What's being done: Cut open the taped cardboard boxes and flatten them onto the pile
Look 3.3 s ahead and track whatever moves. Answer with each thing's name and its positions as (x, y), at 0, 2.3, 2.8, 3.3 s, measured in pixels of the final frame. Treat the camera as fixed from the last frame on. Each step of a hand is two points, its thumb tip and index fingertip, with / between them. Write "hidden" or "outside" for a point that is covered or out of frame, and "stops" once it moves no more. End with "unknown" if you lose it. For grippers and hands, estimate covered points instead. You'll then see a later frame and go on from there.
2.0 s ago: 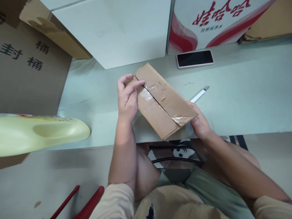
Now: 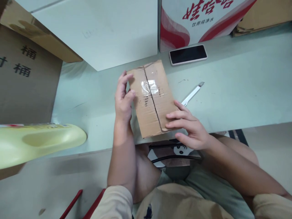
small brown cardboard box: (152, 99) (169, 114) stops
white utility knife: (192, 95) hidden (187, 124) hidden
left hand: (135, 92)/(132, 77) (154, 94)/(152, 89) stops

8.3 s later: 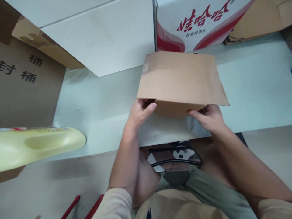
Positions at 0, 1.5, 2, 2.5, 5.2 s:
small brown cardboard box: (182, 82) (172, 107) (164, 96) (160, 80) (262, 13)
right hand: (186, 110)/(189, 103) (220, 100)/(203, 97) (219, 92)/(212, 96) (203, 101)/(196, 99) (205, 56)/(207, 63)

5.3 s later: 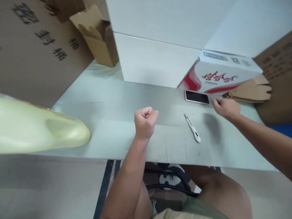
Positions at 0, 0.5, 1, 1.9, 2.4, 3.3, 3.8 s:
small brown cardboard box with torn seam: (98, 38) (98, 38) (120, 63) (172, 125) (200, 123) (203, 124) (201, 123)
left hand: (157, 114)/(142, 122) (118, 114)/(109, 128) (98, 111)/(90, 127) (130, 107)/(139, 104) (159, 103)/(168, 111) (178, 103)/(174, 109) (172, 108)/(172, 110)
right hand: (212, 101)/(215, 106) (114, 85)/(114, 84) unknown

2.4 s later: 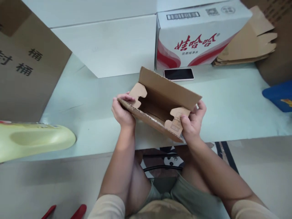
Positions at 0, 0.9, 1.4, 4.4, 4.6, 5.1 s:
small brown cardboard box with torn seam: (161, 106) (164, 107) (162, 107) (162, 89) (155, 91) (154, 92)
left hand: (107, 96)/(129, 101) (124, 92)/(135, 97) (123, 98)/(135, 99) (142, 99)/(140, 105) (138, 94)/(138, 94) (146, 103)/(147, 96)
right hand: (181, 116)/(194, 101) (185, 117)/(185, 105) (184, 117)/(185, 106) (176, 122)/(169, 110) (171, 125)/(165, 114) (175, 110)/(176, 108)

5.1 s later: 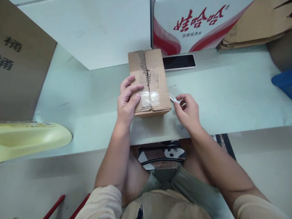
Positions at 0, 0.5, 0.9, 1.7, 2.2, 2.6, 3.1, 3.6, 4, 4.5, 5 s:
small brown cardboard box with torn seam: (149, 83) (149, 84) (149, 84) (149, 86) (147, 90) (141, 93) (148, 92) (144, 92) (146, 91) stops
white utility knife: (175, 100) (175, 105) (175, 95) (187, 98) (181, 94) (180, 101) (187, 98) (172, 133) (162, 134) (164, 136) (160, 138)
left hand: (140, 96)/(142, 89) (139, 94)/(142, 89) (142, 98)/(144, 89) (141, 100)/(145, 95) (139, 106)/(141, 91) (140, 111)/(144, 102) (141, 110)/(155, 103) (140, 110)/(146, 95) (141, 109)/(147, 97) stops
right hand: (174, 103)/(174, 101) (174, 107)/(172, 100) (176, 101)/(175, 93) (181, 98)/(183, 93) (175, 99)/(180, 92) (171, 103)/(175, 96) (180, 101)/(184, 95) (161, 139)/(160, 127) (156, 132)/(152, 132) (154, 136)/(154, 135) (151, 137)/(152, 135)

